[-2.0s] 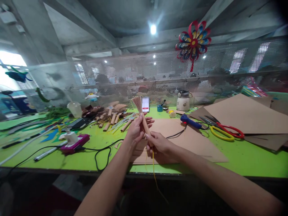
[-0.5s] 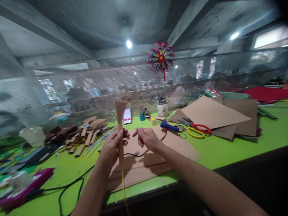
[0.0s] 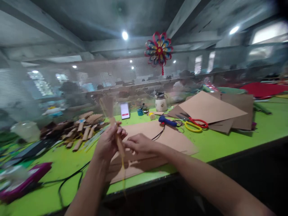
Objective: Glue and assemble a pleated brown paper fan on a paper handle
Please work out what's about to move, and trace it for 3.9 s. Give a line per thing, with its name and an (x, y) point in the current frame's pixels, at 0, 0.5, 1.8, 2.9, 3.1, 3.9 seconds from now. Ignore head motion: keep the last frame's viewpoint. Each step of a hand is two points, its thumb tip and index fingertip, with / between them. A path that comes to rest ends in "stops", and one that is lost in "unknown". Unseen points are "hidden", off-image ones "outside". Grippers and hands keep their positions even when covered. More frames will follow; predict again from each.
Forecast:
pleated brown paper fan with handle and yellow string: (114, 127) (112, 128) (123, 125) (126, 141) (118, 137) (133, 129)
left hand: (118, 125)/(120, 124) (114, 123)/(116, 123) (129, 127)/(133, 129) (132, 139)/(136, 143) (123, 132)/(128, 132) (140, 131)/(140, 135)
right hand: (123, 143)/(129, 151) (132, 137)/(133, 142) (129, 109)/(134, 112) (153, 86)/(154, 89) (146, 114)/(146, 122) (131, 102)/(124, 103)

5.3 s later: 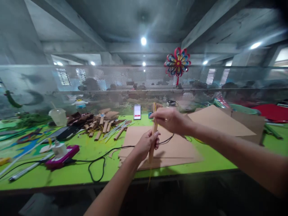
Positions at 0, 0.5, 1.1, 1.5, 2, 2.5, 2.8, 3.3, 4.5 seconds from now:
pleated brown paper fan with handle and yellow string: (154, 131) (157, 131) (164, 129) (166, 126) (165, 140) (172, 159) (163, 165) (157, 165) (149, 134)
left hand: (161, 133)/(159, 136) (162, 132)/(163, 136) (162, 132)/(169, 142) (160, 147)/(164, 149) (170, 190)/(179, 180) (140, 205)/(143, 190) (156, 156)/(160, 153) (158, 156)/(162, 158) (152, 138)/(157, 138)
right hand: (156, 119)/(150, 120) (165, 125)/(162, 126) (163, 123)/(159, 130) (165, 121)/(163, 125) (166, 129)/(161, 132) (169, 148)/(166, 153) (161, 152)/(157, 160) (157, 156)/(153, 168) (154, 148)/(150, 145)

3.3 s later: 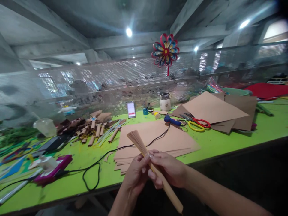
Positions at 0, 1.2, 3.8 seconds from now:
pleated brown paper fan with handle and yellow string: (152, 165) (141, 134) hidden
left hand: (151, 155)/(156, 156) (144, 138)/(150, 136) unknown
right hand: (150, 156)/(147, 170) (148, 147)/(144, 145) (179, 116)/(176, 112)

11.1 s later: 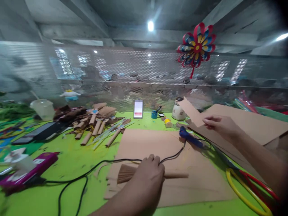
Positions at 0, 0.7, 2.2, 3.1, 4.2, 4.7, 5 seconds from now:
small brown paper piece: (192, 112) (178, 143) (190, 197) (196, 190) (198, 188) (185, 194) (186, 203)
scissors with red and yellow handles: (238, 178) (238, 178) (238, 178) (243, 176) (240, 172) (275, 178) (274, 192)
left hand: (165, 178)/(163, 178) (163, 153)/(165, 155) (199, 180)/(193, 188) (198, 181)/(187, 198) (197, 178)/(193, 194) (192, 172)/(189, 188) (191, 171)/(189, 184)
right hand: (203, 121)/(203, 122) (193, 156)/(191, 153) (255, 189)/(249, 184) (258, 192)/(253, 186) (253, 184)/(236, 165) (277, 186)/(259, 172) unknown

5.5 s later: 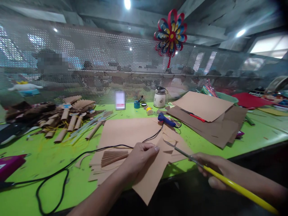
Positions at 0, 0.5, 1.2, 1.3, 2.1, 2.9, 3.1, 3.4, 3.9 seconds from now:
small brown paper piece: (154, 167) (153, 167) (153, 170) (152, 170) (153, 170) (152, 169) (143, 157) (148, 150) (133, 135)
scissors with red and yellow handles: (202, 166) (200, 165) (199, 164) (199, 164) (198, 165) (197, 147) (204, 137) (199, 132) (203, 137)
left hand: (160, 147)/(162, 159) (161, 148)/(161, 158) (161, 149)/(160, 160) (161, 150)/(160, 160) (162, 150)/(155, 161) (160, 147)/(157, 156) (148, 136)/(145, 143) (149, 136)/(145, 142) (127, 126)/(125, 127)
right hand: (206, 182)/(190, 160) (201, 174)/(189, 168) (196, 171)/(191, 171) (197, 172)/(192, 171) (199, 177)/(188, 170) (192, 152)/(191, 148) (200, 137)/(200, 133) (196, 129)/(195, 125) (167, 139)/(166, 137)

